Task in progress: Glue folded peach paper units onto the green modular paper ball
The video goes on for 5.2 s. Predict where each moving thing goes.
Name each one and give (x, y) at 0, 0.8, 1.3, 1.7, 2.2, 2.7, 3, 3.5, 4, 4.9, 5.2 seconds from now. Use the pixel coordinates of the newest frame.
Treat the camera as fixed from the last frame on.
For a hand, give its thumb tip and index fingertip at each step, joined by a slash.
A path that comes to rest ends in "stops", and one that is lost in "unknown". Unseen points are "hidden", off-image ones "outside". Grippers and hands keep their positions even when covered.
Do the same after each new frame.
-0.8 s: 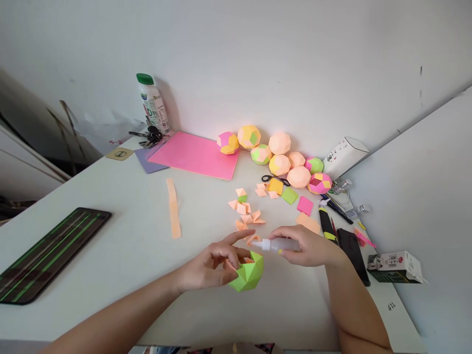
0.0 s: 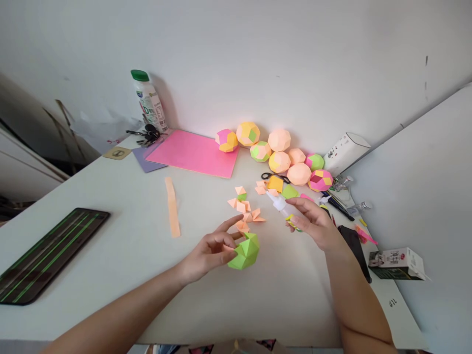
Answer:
green modular paper ball: (244, 252) (239, 276) (241, 280) (243, 274) (249, 278) (247, 265) (246, 263) (246, 253) (249, 254) (250, 268) (248, 266)
small white glue bottle: (285, 208) (278, 227) (278, 227) (283, 223) (273, 214) (275, 212) (281, 208) (278, 212) (284, 215) stops
folded peach paper unit: (251, 240) (251, 240) (260, 242) (266, 234) (264, 222) (265, 220) (260, 227) stops
left hand: (237, 252)/(235, 258) (216, 272)/(212, 272) (220, 274)/(215, 276) (223, 271)/(220, 273) (231, 285)/(229, 292) (231, 283)/(239, 290) (233, 280)/(241, 286) (236, 271)/(242, 277) (238, 268)/(240, 274) (239, 266)/(239, 271) (240, 269)/(243, 258)
right hand: (292, 217)/(287, 203) (261, 244)/(261, 229) (262, 238)/(268, 231) (267, 232)/(274, 227) (267, 223)/(271, 220) (274, 221)/(274, 219) (276, 216)/(277, 212) (279, 217)/(281, 217) (263, 233)/(256, 218) (254, 275)/(254, 269) (257, 271)/(254, 268)

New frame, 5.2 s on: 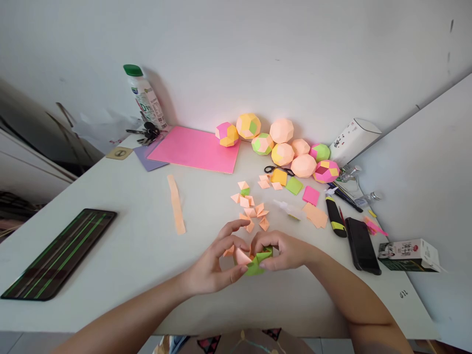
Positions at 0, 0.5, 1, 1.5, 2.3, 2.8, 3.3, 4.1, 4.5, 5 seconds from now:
green modular paper ball: (253, 262) (251, 248) (256, 265) (256, 272) (253, 269) (255, 266) (252, 268) (241, 247) (240, 246) (255, 274)
left hand: (245, 265)/(248, 254) (248, 256)/(250, 256) (235, 298)/(241, 246) (232, 318)/(247, 254) (235, 308)/(249, 244) (219, 304)/(236, 243) (224, 331)/(243, 252) (245, 269)/(248, 265) (244, 267)/(249, 269) (248, 291)/(236, 285)
right hand: (262, 266)/(259, 263) (252, 258)/(258, 260) (264, 248)/(269, 251) (259, 256)/(270, 253) (259, 257)/(258, 266) (261, 257)/(269, 267) (259, 256)/(262, 266) (258, 258)/(249, 264) (259, 265)/(247, 264) (267, 221)/(268, 221)

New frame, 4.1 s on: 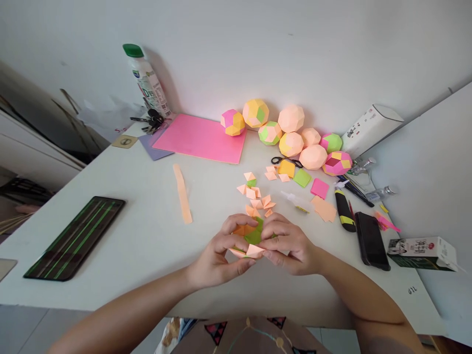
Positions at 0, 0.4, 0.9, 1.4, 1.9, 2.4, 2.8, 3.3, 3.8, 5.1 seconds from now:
green modular paper ball: (249, 239) (249, 239) (263, 267) (262, 265) (261, 267) (260, 257) (261, 259) (263, 270) (256, 263) (257, 266)
folded peach paper unit: (268, 203) (268, 203) (268, 203) (267, 202) (276, 230) (270, 234) (269, 234) (267, 245) (269, 247) (268, 250)
left hand: (253, 261)/(256, 258) (252, 259)/(257, 261) (256, 283)/(244, 276) (258, 277)/(254, 273) (256, 277)/(247, 272) (252, 274)/(251, 274) (253, 273)/(249, 275) (244, 283)/(240, 279) (247, 280)/(254, 281) (248, 284)/(255, 292)
right hand: (267, 251)/(258, 257) (268, 258)/(255, 257) (274, 213)/(275, 213) (274, 218)/(269, 219) (277, 239)/(283, 235) (280, 236)/(273, 239) (274, 238)/(266, 231) (273, 249)/(271, 252) (279, 254)/(277, 273) (275, 252)/(271, 242)

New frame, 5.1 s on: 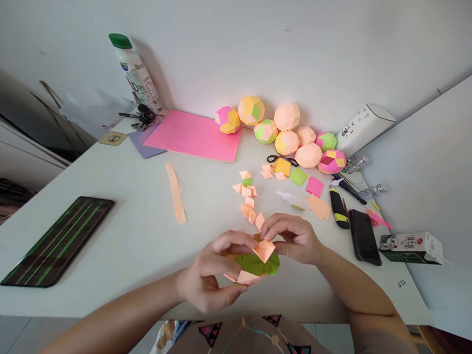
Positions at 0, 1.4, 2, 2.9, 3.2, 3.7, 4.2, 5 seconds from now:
folded peach paper unit: (264, 250) (260, 238) (260, 247) (260, 255) (260, 255) (260, 256) (260, 255) (258, 264)
left hand: (244, 284)/(252, 293) (253, 271)/(241, 272) (254, 270)/(237, 272) (254, 272)/(234, 275) (252, 273)/(232, 273) (253, 272)/(234, 275) (253, 274)/(235, 277) (249, 276)/(238, 277)
right hand: (271, 251)/(267, 242) (266, 238)/(264, 230) (265, 239)/(263, 241) (261, 246)/(257, 247) (261, 246)/(258, 248) (261, 246)/(257, 248) (261, 246)/(257, 247) (262, 253)/(255, 258)

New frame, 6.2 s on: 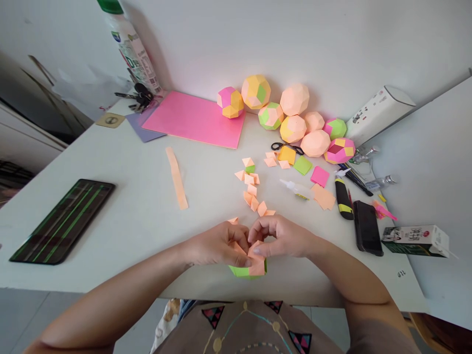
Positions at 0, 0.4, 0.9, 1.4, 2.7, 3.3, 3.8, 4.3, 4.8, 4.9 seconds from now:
green modular paper ball: (249, 263) (246, 257) (253, 230) (251, 223) (249, 207) (241, 202) (240, 199) (239, 205) stops
small white glue bottle: (296, 189) (296, 189) (296, 189) (296, 189) (296, 189) (296, 189) (295, 184) (257, 216) stops
folded peach paper unit: (256, 250) (256, 244) (267, 221) (268, 217) (243, 216) (244, 217) (240, 214) (240, 220) stops
left hand: (250, 265)/(244, 262) (254, 253)/(248, 251) (246, 211)/(257, 205) (250, 215)/(253, 205) (251, 222)/(250, 223) (245, 214)/(239, 227) (238, 209)/(235, 224) (240, 214)/(236, 226) stops
right hand: (254, 254)/(250, 243) (256, 252)/(256, 239) (268, 224)/(276, 216) (266, 218)/(271, 215) (254, 218)/(261, 221) (287, 194)/(286, 186) (299, 191)/(291, 184) (279, 212)/(260, 211) (274, 214)/(260, 215) (274, 212)/(263, 214)

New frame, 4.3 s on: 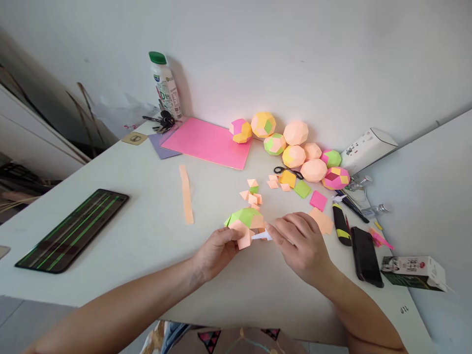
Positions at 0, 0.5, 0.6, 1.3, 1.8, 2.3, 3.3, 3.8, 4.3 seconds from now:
green modular paper ball: (244, 224) (244, 226) (245, 227) (246, 226) (245, 226) (243, 221) (239, 214) (242, 219) (244, 220)
small white glue bottle: (265, 235) (261, 235) (262, 235) (262, 239) (263, 243) (296, 214) stops
folded peach paper unit: (267, 232) (267, 232) (267, 232) (267, 232) (267, 232) (267, 232) (277, 233) (265, 235) (263, 234)
folded peach paper unit: (244, 239) (244, 241) (245, 242) (246, 241) (245, 240) (239, 240) (237, 228) (242, 233) (243, 234)
left hand: (244, 233)/(240, 245) (245, 235)/(244, 244) (245, 235)/(243, 244) (246, 234)/(248, 240) (243, 235)/(247, 240) (237, 233)/(248, 227) (236, 223)/(244, 213) (240, 228)/(249, 219) (244, 228)/(252, 211)
right hand: (281, 232)/(264, 231) (276, 234)/(263, 235) (276, 233)/(266, 234) (271, 238)/(264, 238) (275, 239)/(266, 240) (299, 221)/(294, 213) (286, 229)/(276, 230) (269, 229)/(263, 225) (272, 232)/(265, 225)

